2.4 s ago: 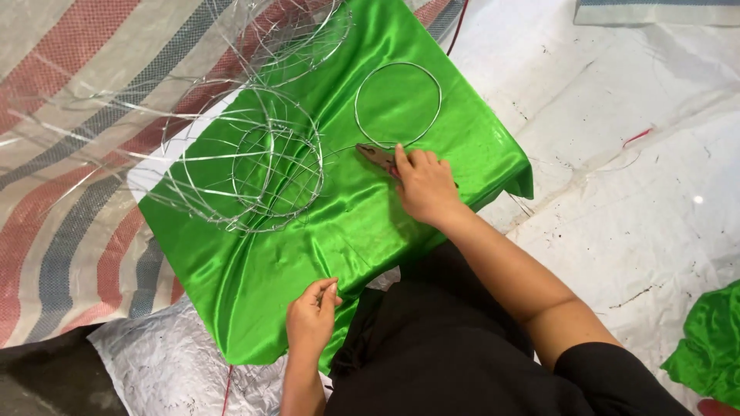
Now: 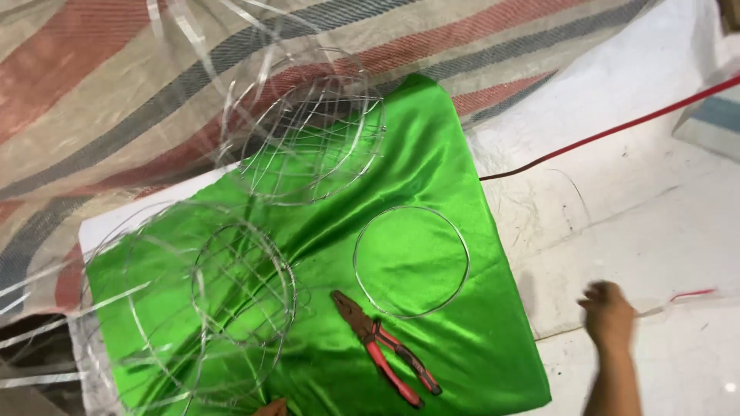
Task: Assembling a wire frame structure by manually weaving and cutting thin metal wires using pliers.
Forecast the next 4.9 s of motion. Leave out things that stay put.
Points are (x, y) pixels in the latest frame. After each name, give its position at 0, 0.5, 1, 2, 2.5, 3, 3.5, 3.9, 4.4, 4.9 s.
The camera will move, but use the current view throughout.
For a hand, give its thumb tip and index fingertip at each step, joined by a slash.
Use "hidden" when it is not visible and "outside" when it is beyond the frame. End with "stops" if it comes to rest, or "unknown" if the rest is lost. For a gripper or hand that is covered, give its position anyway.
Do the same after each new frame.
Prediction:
thin curved wire piece: hidden hidden (457, 368) (447, 386) (441, 395) outside (319, 375) outside outside outside

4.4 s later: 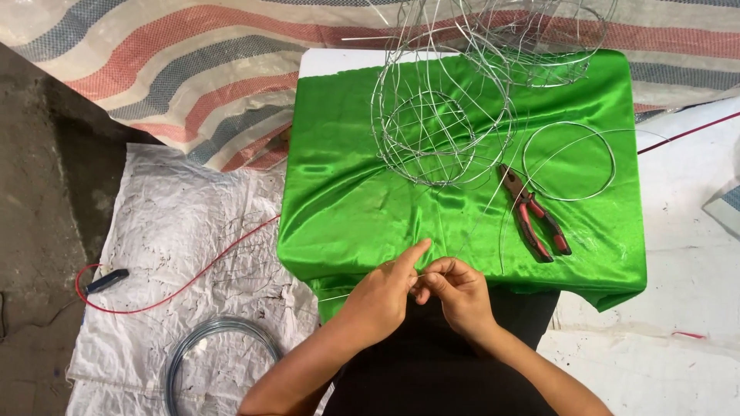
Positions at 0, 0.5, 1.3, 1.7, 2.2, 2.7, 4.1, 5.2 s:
thin curved wire piece: (439, 220) (369, 358) (538, 286) (586, 230) (522, 222) (467, 214) (529, 249) (560, 221)
silver wire strand: (338, 297) (368, 357) (494, 295) (460, 255) (451, 235) (443, 216) (504, 270) (538, 235)
left hand: (408, 284)/(427, 243) (278, 383)/(284, 372) (368, 338)/(382, 340) (279, 300)/(307, 300) (278, 245)/(304, 259) (397, 261)/(403, 263) (441, 321)/(448, 330) (402, 298)/(411, 300)
right hand: (428, 277)/(424, 277) (445, 316)/(444, 317) (616, 243)/(627, 246) (579, 214)/(594, 179) (469, 298)/(444, 279) (364, 296)/(362, 309) (511, 232)/(506, 218) (592, 137)/(577, 136)

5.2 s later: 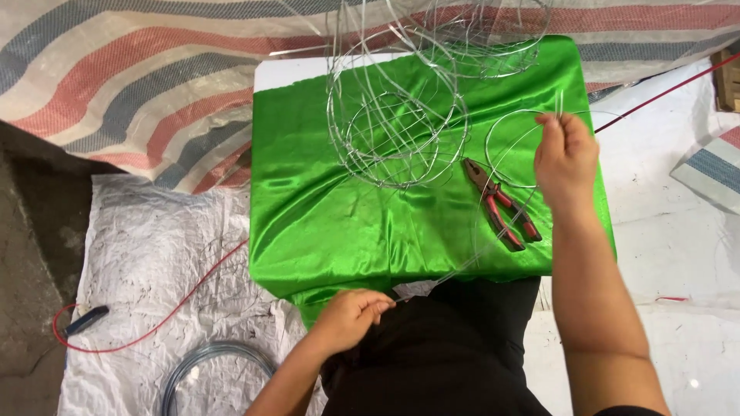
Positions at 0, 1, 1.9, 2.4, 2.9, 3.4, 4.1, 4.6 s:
red-handled pliers: (498, 201) (498, 201) (497, 203) (545, 256) (625, 251) (489, 302) (445, 306) (412, 296)
thin curved wire piece: (520, 214) (501, 202) (514, 210) stops
silver wire strand: (509, 225) (495, 212) (495, 216) (505, 220) (512, 221) (510, 218) (501, 216) (498, 215)
left hand: (384, 304)/(394, 305) (374, 269)/(379, 269) (376, 268)/(381, 271) (381, 273)/(385, 272) (380, 273)/(385, 272) (378, 272)/(384, 275) (375, 274)/(381, 276) (375, 273)/(379, 279)
right hand: (549, 122)/(536, 124) (554, 104)/(553, 111) (493, 230)/(517, 206) (546, 279)/(562, 264) (629, 279)/(645, 264) (495, 325)/(476, 320) (449, 328)/(437, 305) (430, 321)/(424, 291)

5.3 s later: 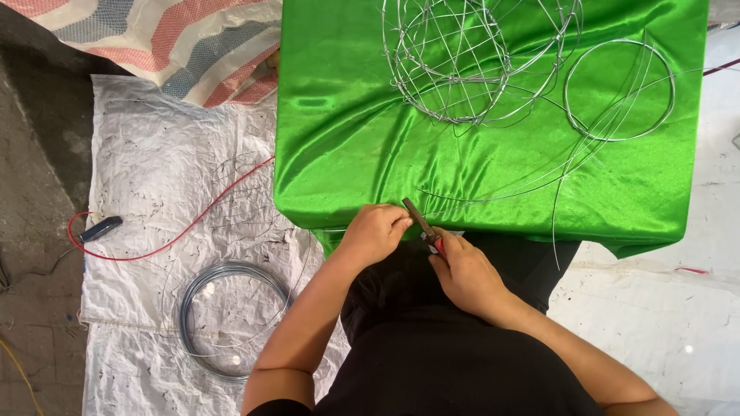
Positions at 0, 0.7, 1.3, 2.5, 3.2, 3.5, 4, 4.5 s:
red-handled pliers: (429, 233) (428, 233) (435, 233) (723, 265) (696, 208) (652, 186) (619, 174) (658, 200)
silver wire strand: (564, 165) (562, 163) (570, 225) (625, 217) (594, 176) (533, 133) (467, 32) (560, 96)
left hand: (407, 221)/(407, 227) (407, 219)/(405, 225) (405, 217)/(405, 220) (524, 208)/(535, 208) (494, 182)/(528, 171) (454, 155)/(466, 145) (435, 169)/(445, 158) (523, 151)/(534, 135)
right hand: (432, 256)/(435, 229) (425, 256)/(424, 251) (439, 260)/(433, 252) (690, 284)/(702, 237) (664, 231)/(670, 217) (633, 209)/(664, 176) (600, 197)/(643, 163) (510, 205)/(522, 174)

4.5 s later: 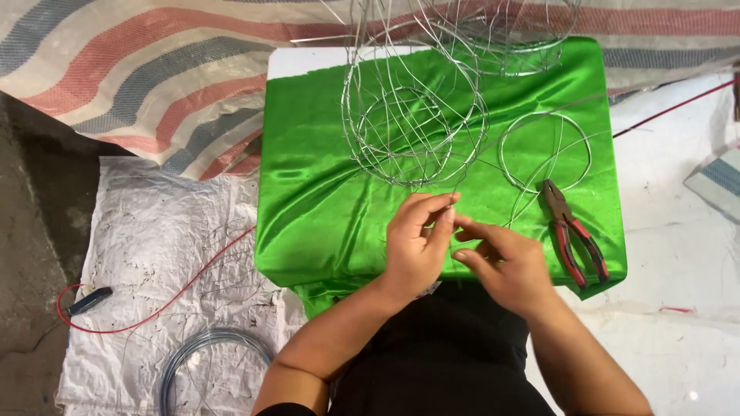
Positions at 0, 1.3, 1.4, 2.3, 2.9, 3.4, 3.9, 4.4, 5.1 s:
open wire basket frame: (413, 110) (409, 119) (406, 128) (446, 144) (450, 137) (446, 135) (450, 149) (454, 163) (450, 143)
silver wire strand: (465, 168) (513, 91) (506, 74) (490, 98) (504, 103) (490, 96) (479, 126) (480, 140) (489, 126)
left hand: (448, 210)/(455, 197) (395, 108)/(391, 110) (388, 119)/(387, 123) (457, 232)/(434, 196) (461, 221)/(450, 211) (471, 234)/(457, 225) (489, 264)/(468, 256) (492, 271)/(463, 275) (478, 246)/(460, 239)
right hand: (456, 254)/(462, 227) (472, 149)/(472, 144) (467, 162)/(465, 156) (471, 171)/(468, 170) (483, 161)/(481, 160) (486, 158)/(494, 116) (498, 200)/(492, 157) (494, 229)/(496, 192) (482, 224)/(472, 219)

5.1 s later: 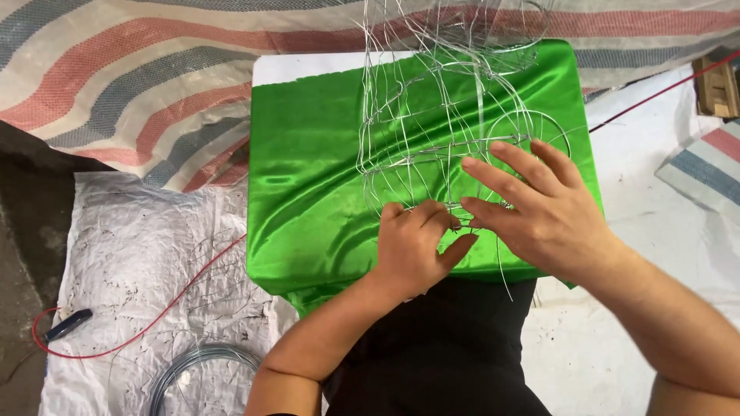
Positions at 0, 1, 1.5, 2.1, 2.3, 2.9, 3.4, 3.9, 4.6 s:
open wire basket frame: (442, 136) (439, 134) (439, 136) (438, 131) (439, 122) (440, 122) (436, 119) (431, 120) (416, 117)
silver wire strand: (480, 116) (596, 92) (589, 100) (571, 96) (618, 86) (599, 72) (517, 53) (511, 43) (455, 65)
left hand: (474, 235)/(457, 230) (466, 227)/(459, 225) (465, 217)/(454, 226) (473, 228)/(461, 215) (464, 214)/(463, 201) (462, 212)/(463, 194) (440, 190)/(443, 186) (425, 176)/(429, 158) (406, 155)/(414, 158)
right hand: (478, 212)/(468, 207) (500, 211)/(502, 226) (502, 196)/(510, 220) (505, 187)/(517, 212) (524, 163)/(523, 196) (509, 163)/(515, 193) (476, 185)/(488, 193) (504, 145)/(474, 156) (442, 132)/(455, 158)

